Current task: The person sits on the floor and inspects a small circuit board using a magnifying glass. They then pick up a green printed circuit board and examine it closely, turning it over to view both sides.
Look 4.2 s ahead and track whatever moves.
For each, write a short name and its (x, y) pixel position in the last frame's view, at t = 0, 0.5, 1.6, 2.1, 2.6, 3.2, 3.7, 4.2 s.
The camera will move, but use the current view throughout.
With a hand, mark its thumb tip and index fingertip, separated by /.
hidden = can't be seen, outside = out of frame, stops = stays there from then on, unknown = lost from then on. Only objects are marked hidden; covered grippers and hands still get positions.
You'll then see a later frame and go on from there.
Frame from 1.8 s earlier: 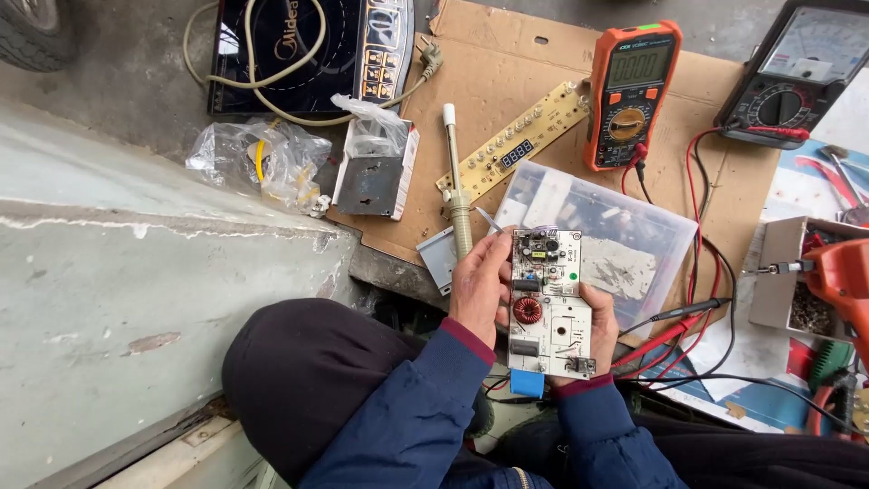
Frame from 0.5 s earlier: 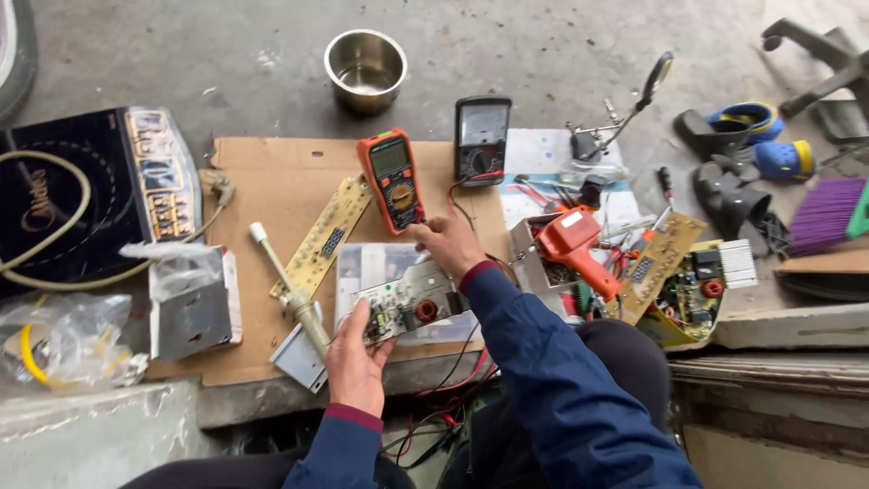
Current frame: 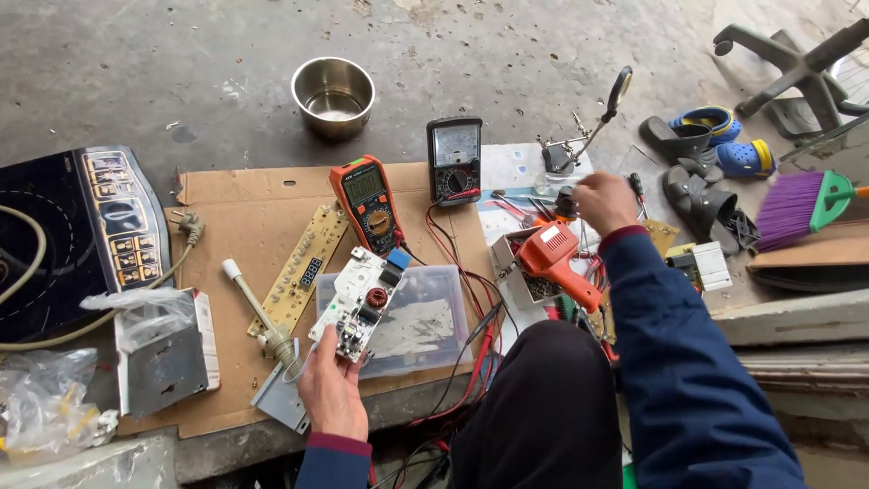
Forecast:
white circuit board with red coil: (363, 300) (358, 325) (384, 327) (394, 381) (379, 391) (377, 398) (379, 387) (384, 384)
black headlamp with orange rim: (566, 202) (567, 215) (521, 296) (452, 470) outside outside outside outside
left hand: (328, 335)/(337, 330) (327, 386)/(330, 374) (343, 363)/(358, 348) (336, 383)/(352, 367) (317, 396)/(336, 378) (321, 404)/(338, 379) stops
right hand: (581, 192)/(578, 191) (559, 197)/(582, 217) (577, 277)/(549, 241) (471, 417)/(479, 354) (442, 485)/(462, 407) outside/(459, 414) outside/(469, 430) outside/(458, 437)

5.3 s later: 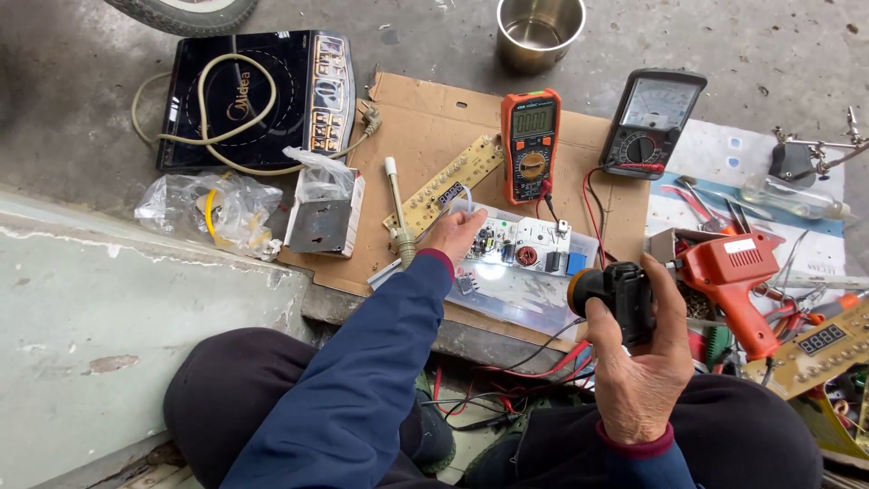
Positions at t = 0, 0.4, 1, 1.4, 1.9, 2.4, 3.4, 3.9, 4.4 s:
black headlamp with orange rim: (614, 300) (606, 309) (583, 323) (586, 319) (588, 321) (592, 319) (570, 331) (552, 331) (552, 326)
left hand: (481, 212)/(476, 235) (379, 196)/(380, 193) (373, 217)/(379, 230) (419, 213)/(425, 197) (451, 230)/(448, 222) (459, 267)/(452, 252) (437, 267)/(434, 259) (430, 267)/(434, 276) (441, 268)/(442, 263)
right hand: (598, 316)/(648, 258) (584, 328)/(644, 272) (556, 343)/(611, 286) (556, 335)/(617, 285) (554, 339)/(617, 291) (562, 337)/(622, 288) (547, 349)/(601, 301) (533, 347)/(577, 298) (531, 341)/(575, 294)

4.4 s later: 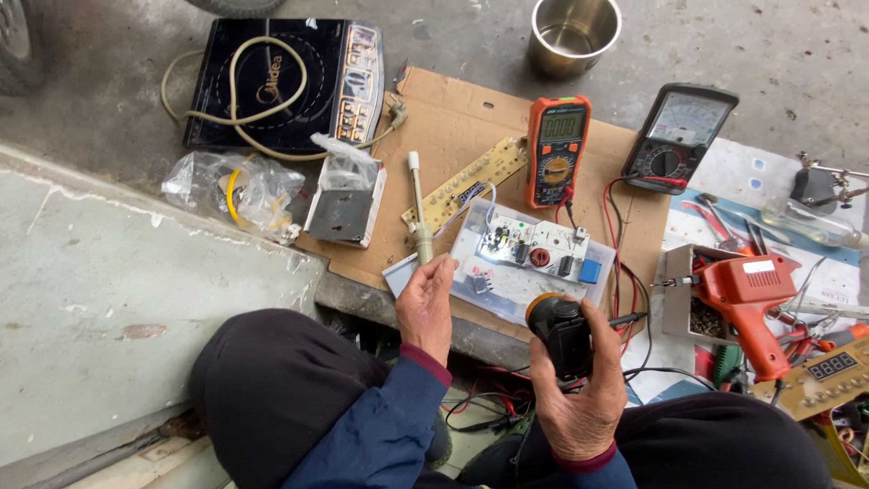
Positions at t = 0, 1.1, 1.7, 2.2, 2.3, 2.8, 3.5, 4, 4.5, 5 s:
black headlamp with orange rim: (561, 333) outside (736, 362) (817, 370) (844, 374) (797, 336) (587, 266) (572, 252) (567, 271) (635, 291)
magnifying glass with helping-hands stand: (828, 187) (828, 187) outside outside outside (584, 253) (546, 366) (527, 340) (517, 348) (408, 307)
left hand: (450, 267)/(451, 262) (746, 204)/(761, 186) outside/(864, 163) outside outside (483, 294)/(489, 287) (526, 349)/(535, 347) (508, 371)/(515, 356) (517, 359)/(519, 343) (437, 358)/(452, 363)
right hand: (537, 347)/(587, 302) (817, 333)/outside (689, 355)/(763, 352) (777, 367)/outside (804, 370)/outside (794, 353)/(861, 308) (572, 261)/(616, 234) (544, 254)/(599, 218) (533, 271)/(598, 236) (614, 296)/(679, 251)

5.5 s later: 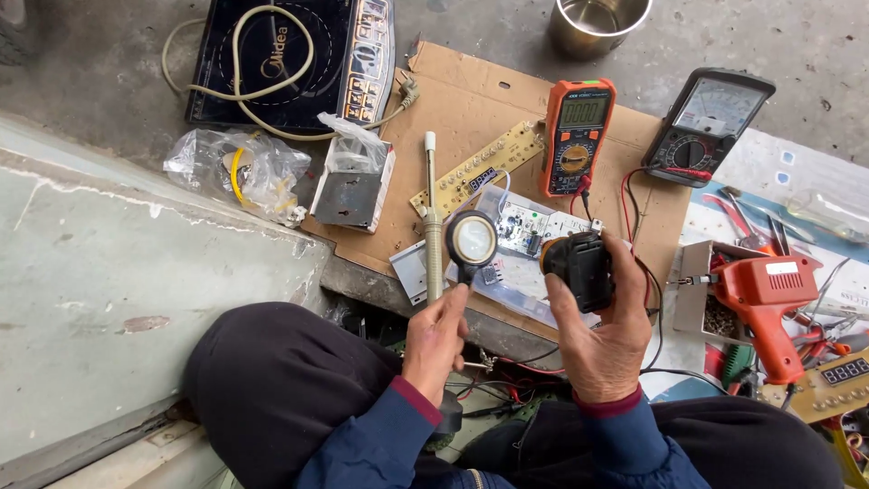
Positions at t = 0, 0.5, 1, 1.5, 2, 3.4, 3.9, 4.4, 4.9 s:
black headlamp with orange rim: (578, 269) (577, 252) (580, 259) (580, 237) (561, 231) (595, 283) (587, 282) (583, 284) (567, 217)
magnifying glass with helping-hands stand: (471, 240) (497, 237) (503, 239) (526, 272) (530, 279) (510, 262) (501, 253) stops
left hand: (464, 292)/(476, 298) (481, 279)/(498, 295) (490, 279)/(505, 290) (499, 308)/(512, 327) (505, 316)/(516, 330) (498, 301)/(500, 299) (496, 290)/(495, 280) (496, 291)/(499, 295) (489, 287)/(498, 294)
right hand: (552, 287)/(607, 236) (561, 262)/(609, 226) (579, 260)/(606, 239) (553, 248)/(601, 211) (536, 245)/(580, 197) (591, 299)/(628, 274) (579, 299)/(616, 266) (577, 299)/(614, 275) (557, 212)/(588, 196)

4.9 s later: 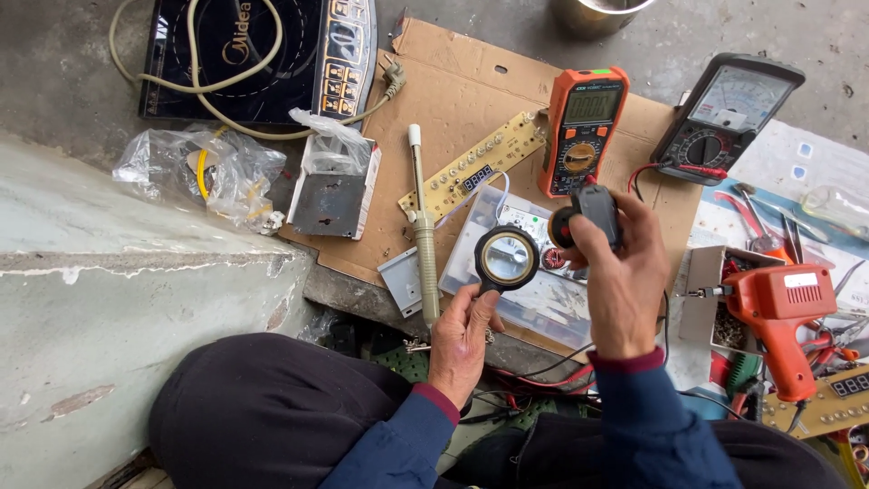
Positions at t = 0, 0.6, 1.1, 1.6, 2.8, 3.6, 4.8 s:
black headlamp with orange rim: (587, 220) (561, 170) (547, 172) (538, 177) (542, 183) (537, 188) (539, 192)
right hand: (577, 216)/(611, 195) (549, 185)/(571, 141) (533, 194)/(555, 146) (526, 195)/(543, 155) (534, 197)/(553, 156) (529, 200)/(546, 165) (538, 194)/(546, 172)

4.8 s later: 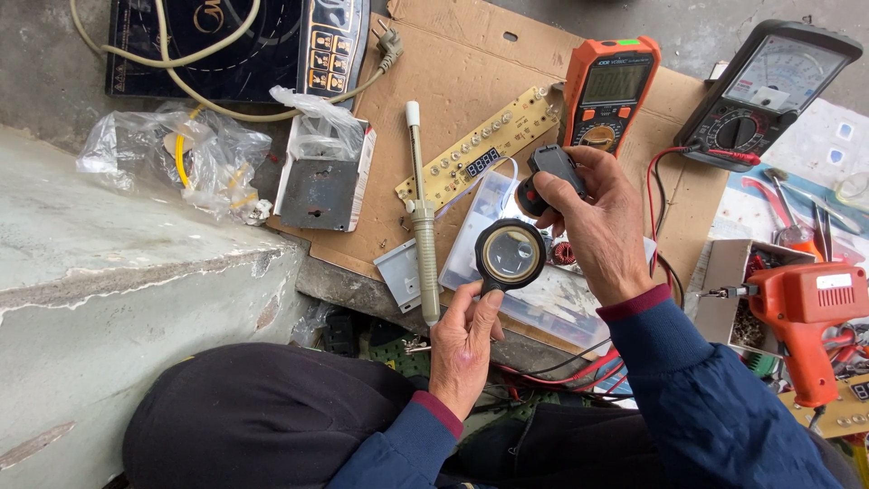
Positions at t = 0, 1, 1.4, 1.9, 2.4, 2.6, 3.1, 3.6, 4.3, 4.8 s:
black headlamp with orange rim: (550, 181) (565, 193) (607, 187) (609, 292) (595, 283) (594, 283) (586, 281) (582, 276) (517, 362) (514, 360)
magnifying glass with helping-hands stand: (511, 254) (567, 301) (464, 243) (461, 247) (472, 253) (473, 245) (503, 273) (500, 281) (471, 257) (469, 254)
left hand: (499, 300)/(503, 292) (527, 356)/(544, 314) (451, 307)/(463, 305) (432, 329)/(453, 313) (448, 326)/(458, 311) (451, 319)/(452, 304) (460, 349)/(464, 328) (456, 359)/(463, 334) (445, 348)/(448, 321) (443, 342)/(447, 321)
right hand: (548, 185)/(559, 157) (554, 202)/(580, 169) (599, 202)/(638, 158) (615, 311)/(646, 270) (608, 304)/(634, 263) (604, 305)/(633, 262) (596, 299)/(625, 263) (590, 296)/(621, 264) (492, 396)/(534, 360) (488, 392)/(531, 356)

